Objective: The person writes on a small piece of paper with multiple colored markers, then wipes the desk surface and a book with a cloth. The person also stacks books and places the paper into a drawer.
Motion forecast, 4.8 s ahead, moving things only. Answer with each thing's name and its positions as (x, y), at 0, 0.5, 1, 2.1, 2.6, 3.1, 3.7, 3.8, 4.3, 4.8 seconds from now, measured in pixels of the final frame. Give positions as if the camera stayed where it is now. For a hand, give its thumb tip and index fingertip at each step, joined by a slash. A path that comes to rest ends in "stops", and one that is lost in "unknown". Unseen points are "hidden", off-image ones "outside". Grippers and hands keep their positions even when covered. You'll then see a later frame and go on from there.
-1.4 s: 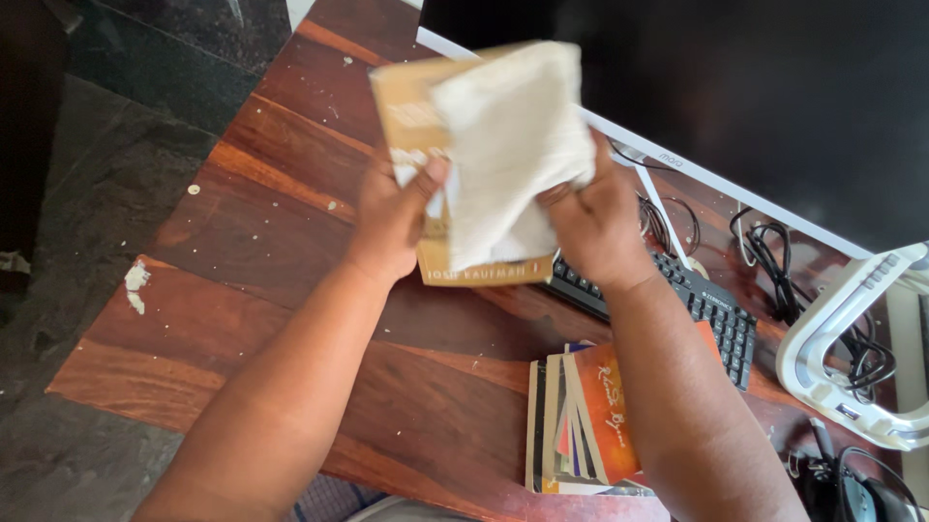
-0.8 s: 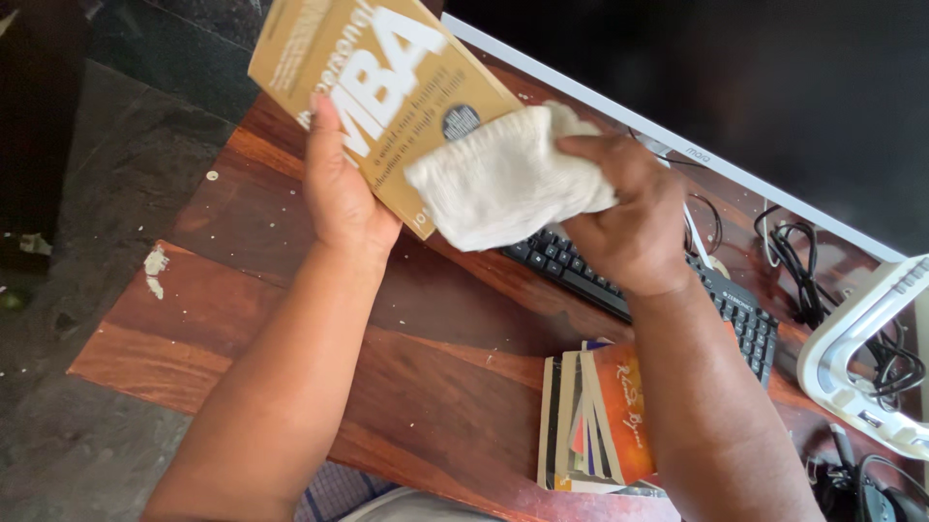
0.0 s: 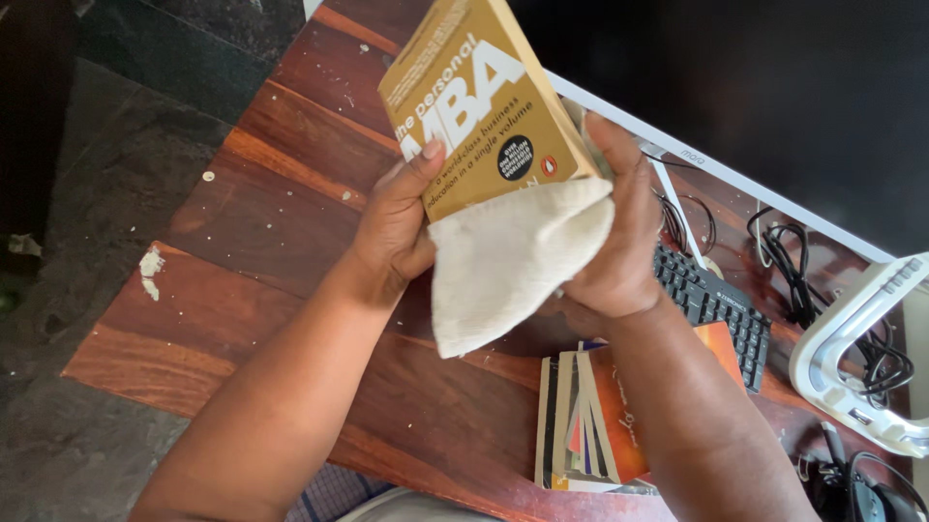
gold paperback book, The Personal MBA: (482, 116) (451, 153) (503, 235) (447, 159) (498, 183) (488, 146) (535, 217) (540, 207) (543, 162) (441, 131)
white cloth: (511, 258) (521, 284) (688, 141) (502, 243) (536, 194) (460, 213) (550, 127) (593, 112) (635, 137) (557, 162)
left hand: (433, 144)/(479, 130) (435, 152)/(452, 134) (491, 249)/(500, 185) (459, 182)/(500, 157) (422, 163)/(520, 154) (412, 175)/(488, 148) (483, 249)/(531, 174) (499, 260)/(531, 163) (485, 242)/(500, 122) (420, 149)/(410, 100)
right hand: (515, 206)/(599, 133) (517, 258)/(525, 223) (703, 138)/(754, 98) (508, 244)/(508, 161) (541, 187)/(579, 128) (451, 275)/(487, 184) (540, 153)/(598, 97) (579, 133)/(639, 83) (597, 171)/(603, 95) (552, 191)/(565, 127)

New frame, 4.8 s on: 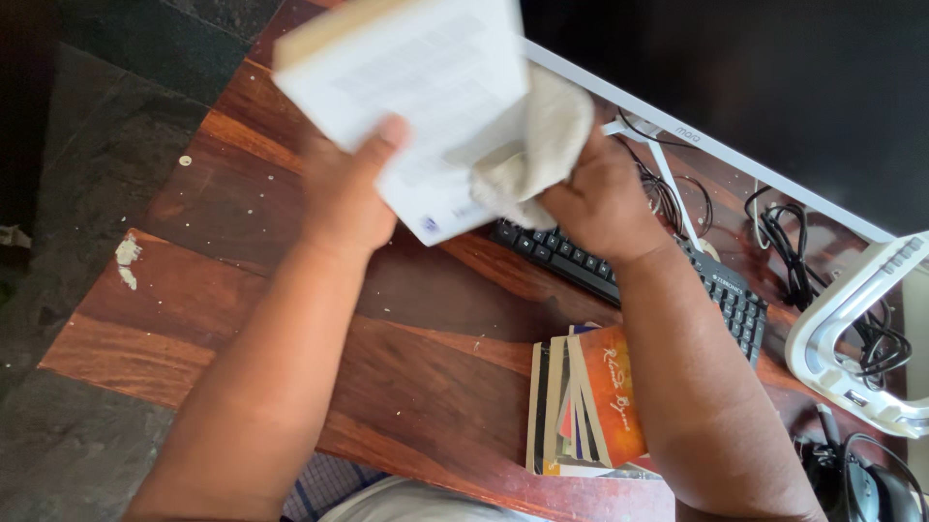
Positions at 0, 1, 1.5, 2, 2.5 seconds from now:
gold paperback book, The Personal MBA: (421, 113) (442, 142) (427, 147) (487, 167) (416, 113)
white cloth: (540, 145) (523, 160) (541, 168) (593, 145) (520, 170)
left hand: (397, 129)/(388, 81) (412, 150)/(418, 106) (406, 153)/(454, 124) (470, 166)/(459, 130) (409, 114)/(391, 83)
right hand: (536, 174)/(548, 109) (503, 188)/(538, 117) (529, 173)/(497, 155) (566, 160)/(534, 131) (490, 210)/(500, 146)

